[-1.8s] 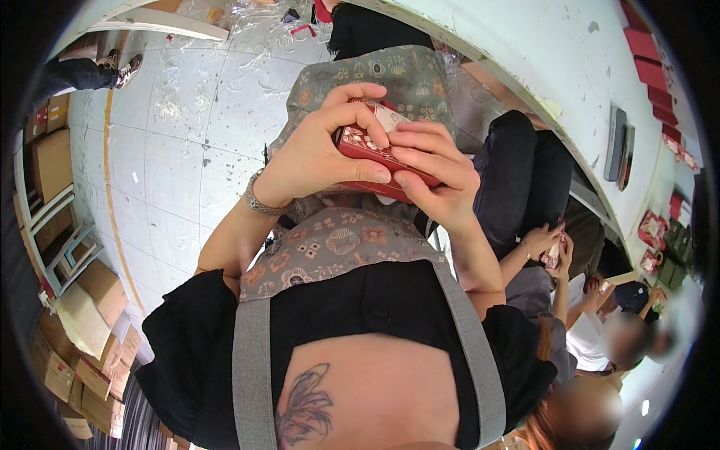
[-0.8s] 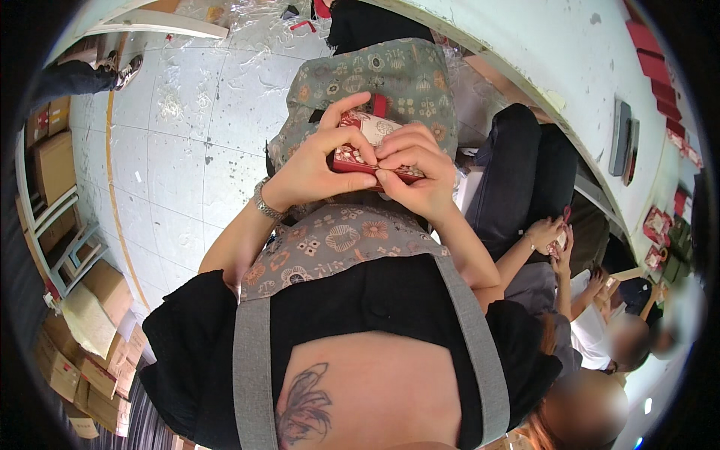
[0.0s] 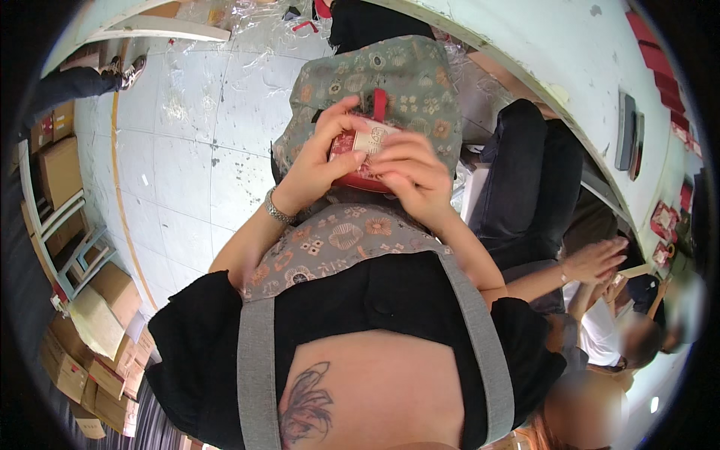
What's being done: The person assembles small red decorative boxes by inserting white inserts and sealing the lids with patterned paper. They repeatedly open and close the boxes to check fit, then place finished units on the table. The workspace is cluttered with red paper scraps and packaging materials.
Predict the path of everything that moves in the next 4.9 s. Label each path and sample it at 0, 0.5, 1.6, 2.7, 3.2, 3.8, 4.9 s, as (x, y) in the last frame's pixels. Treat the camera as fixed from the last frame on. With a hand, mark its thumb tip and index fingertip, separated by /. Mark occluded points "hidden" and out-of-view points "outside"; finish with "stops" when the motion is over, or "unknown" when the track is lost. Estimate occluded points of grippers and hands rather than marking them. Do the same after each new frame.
red floral gift box with ribbon loop: (364, 153) (366, 131) (359, 108) (399, 105) (399, 112) outside hidden
left hand: (362, 161)/(364, 117) (330, 127)/(348, 86) (354, 114)/(344, 74) (394, 110)/(404, 57) (396, 109)/(407, 63) outside (372, 100)/outside
right hand: (388, 174)/(384, 156) (387, 125)/(399, 64) (397, 125)/(380, 87) (471, 87)/(443, 45) (464, 93)/(446, 53) outside (427, 131)/(440, 55)

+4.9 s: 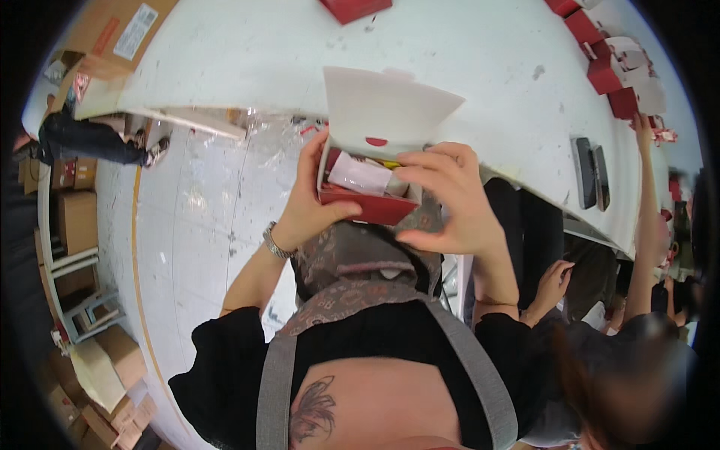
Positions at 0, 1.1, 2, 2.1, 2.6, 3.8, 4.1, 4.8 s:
red floral gift box with ribbon loop: (369, 183) (377, 257) (382, 270) (382, 268) (382, 274) (386, 288) (387, 292) (394, 225)
left hand: (368, 214)/(331, 128) (364, 251)/(365, 241) (365, 248)/(365, 251) (365, 248)/(365, 250) (373, 255)/(377, 237) (367, 255)/(376, 258) (374, 263)/(379, 270) (378, 228)/(374, 205)
right hand: (404, 231)/(405, 181) (378, 273)/(375, 247) (402, 259)/(405, 258) (401, 259)/(405, 257) (397, 257)/(401, 242) (409, 258)/(401, 247) (413, 266)/(403, 268) (405, 259)/(411, 210)

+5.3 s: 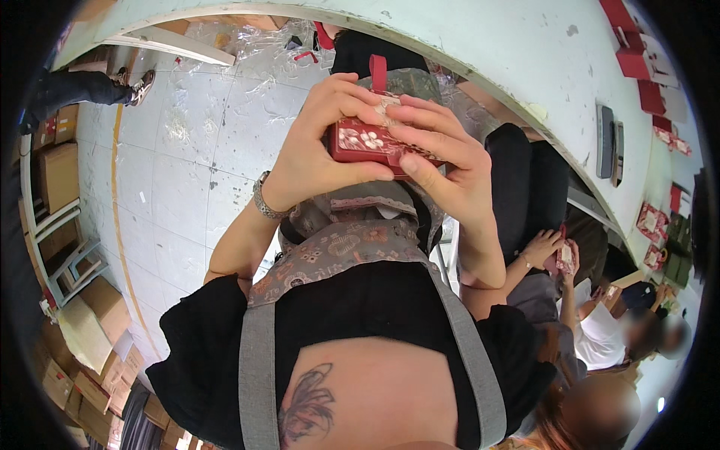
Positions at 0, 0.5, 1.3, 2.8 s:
left hand: (386, 173)/(378, 124) (385, 175)/(380, 128) (391, 181)/(384, 131) (367, 145)/(362, 98)
right hand: (398, 167)/(393, 131) (404, 172)/(393, 133) (400, 182)/(391, 151) (409, 130)/(400, 101)

